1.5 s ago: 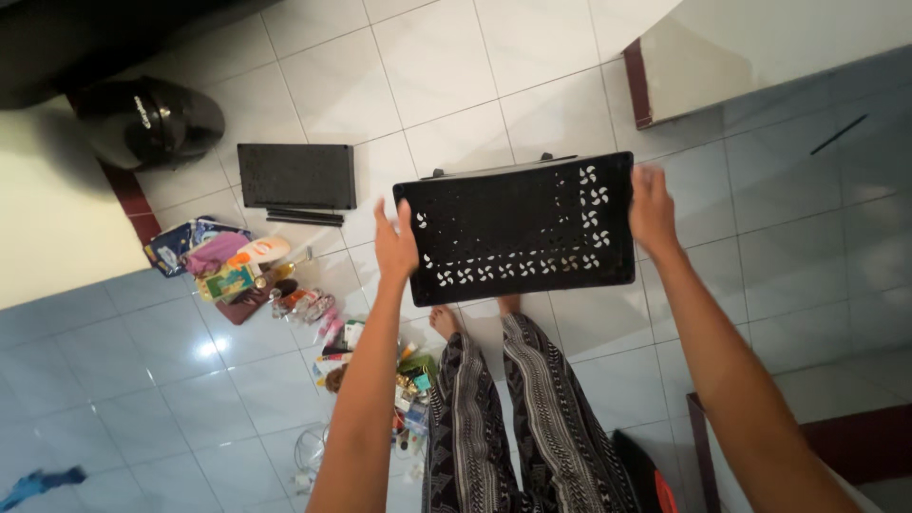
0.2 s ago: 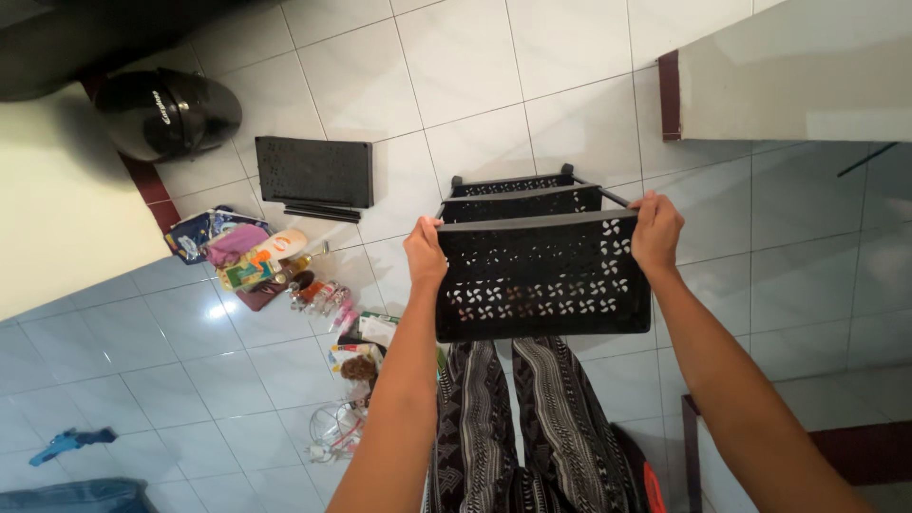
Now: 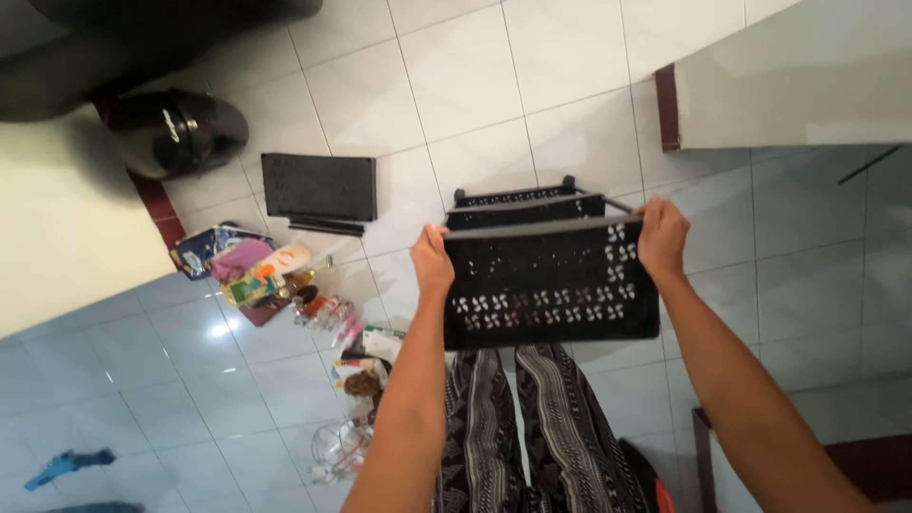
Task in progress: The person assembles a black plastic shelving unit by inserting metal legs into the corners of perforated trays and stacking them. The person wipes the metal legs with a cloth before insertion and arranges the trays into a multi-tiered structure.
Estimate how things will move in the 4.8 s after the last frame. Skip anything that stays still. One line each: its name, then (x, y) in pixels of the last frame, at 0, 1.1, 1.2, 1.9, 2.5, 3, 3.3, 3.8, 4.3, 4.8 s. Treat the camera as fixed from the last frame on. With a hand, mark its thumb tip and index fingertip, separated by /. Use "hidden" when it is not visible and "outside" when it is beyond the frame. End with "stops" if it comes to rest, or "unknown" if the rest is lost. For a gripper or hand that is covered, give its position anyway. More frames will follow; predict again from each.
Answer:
black plastic shelving unit: (550, 278) (554, 227) (552, 232) (545, 224) (536, 132) (488, 161) stops
beige cloth: hidden hidden hidden hidden (578, 283) (578, 283) (530, 247) (543, 262) (404, 272) (412, 273)
bunch of black metal legs: (326, 225) (326, 225) (326, 225) (326, 225) (326, 225) (326, 225) (326, 225) (326, 225) (326, 225) (312, 243)
left hand: (430, 215)/(443, 223) (429, 246)/(441, 250) (430, 248)/(442, 252) (430, 242)/(441, 248) (412, 226)/(417, 211) (402, 287)/(406, 286) (452, 270)/(454, 269) (457, 275)/(456, 273) (367, 257)/(365, 264) (337, 227)/(332, 234)
right hand: (656, 190)/(642, 206) (653, 236)/(645, 251) (652, 239)/(644, 252) (643, 231)/(639, 243) (648, 220)/(654, 205) (551, 298)/(574, 288) (520, 262)/(531, 243) (525, 267)/(538, 267) (394, 262)/(409, 256) (395, 261)/(409, 256)

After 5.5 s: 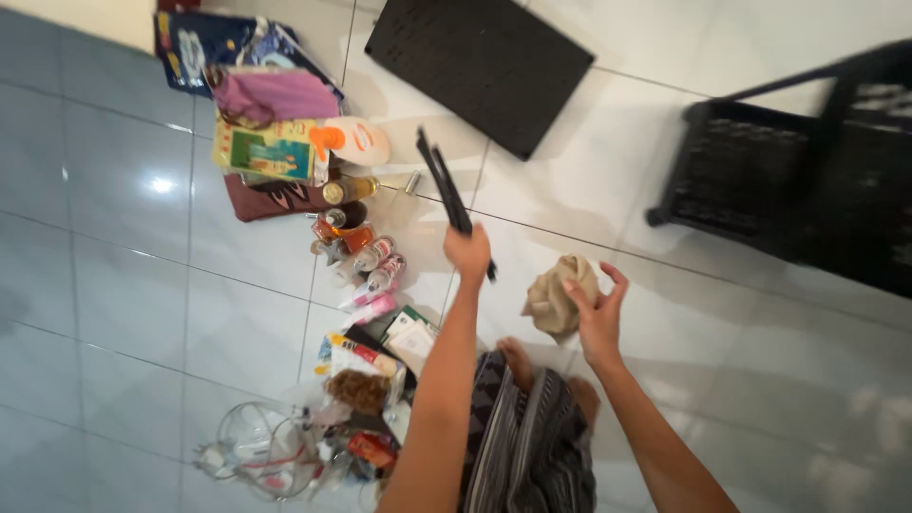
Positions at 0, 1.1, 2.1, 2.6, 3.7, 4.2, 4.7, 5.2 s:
beige cloth: (559, 296) hidden hidden hidden hidden outside outside hidden

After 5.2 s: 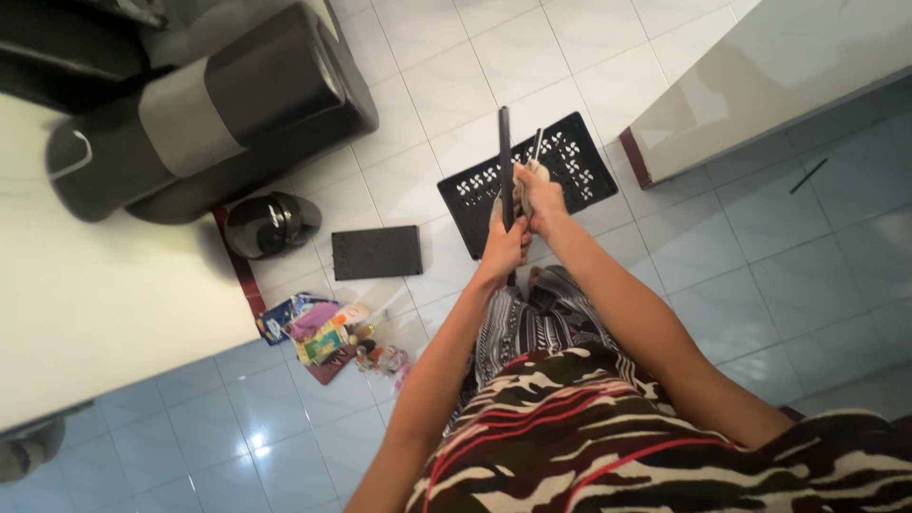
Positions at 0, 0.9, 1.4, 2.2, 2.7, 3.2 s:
beige cloth: (522, 192) (549, 184) (522, 228) (548, 258) (560, 242) (560, 248)
bunch of black metal legs: (507, 185) (518, 185) (475, 142) (466, 131) (469, 226) (487, 213)
black metal leg: hidden hidden hidden (508, 195) (559, 180) (532, 196)
left hand: (524, 218)/(522, 213) (512, 233)/(511, 225) (503, 170)/(506, 183) (493, 158)/(496, 178) (484, 243)/(490, 249) (495, 232)/(489, 237)
right hand: (519, 163)/(519, 171) (601, 139)/(563, 146) (516, 187)/(507, 200) (535, 230)/(535, 245) (559, 202)/(557, 209) (566, 200)/(562, 205)

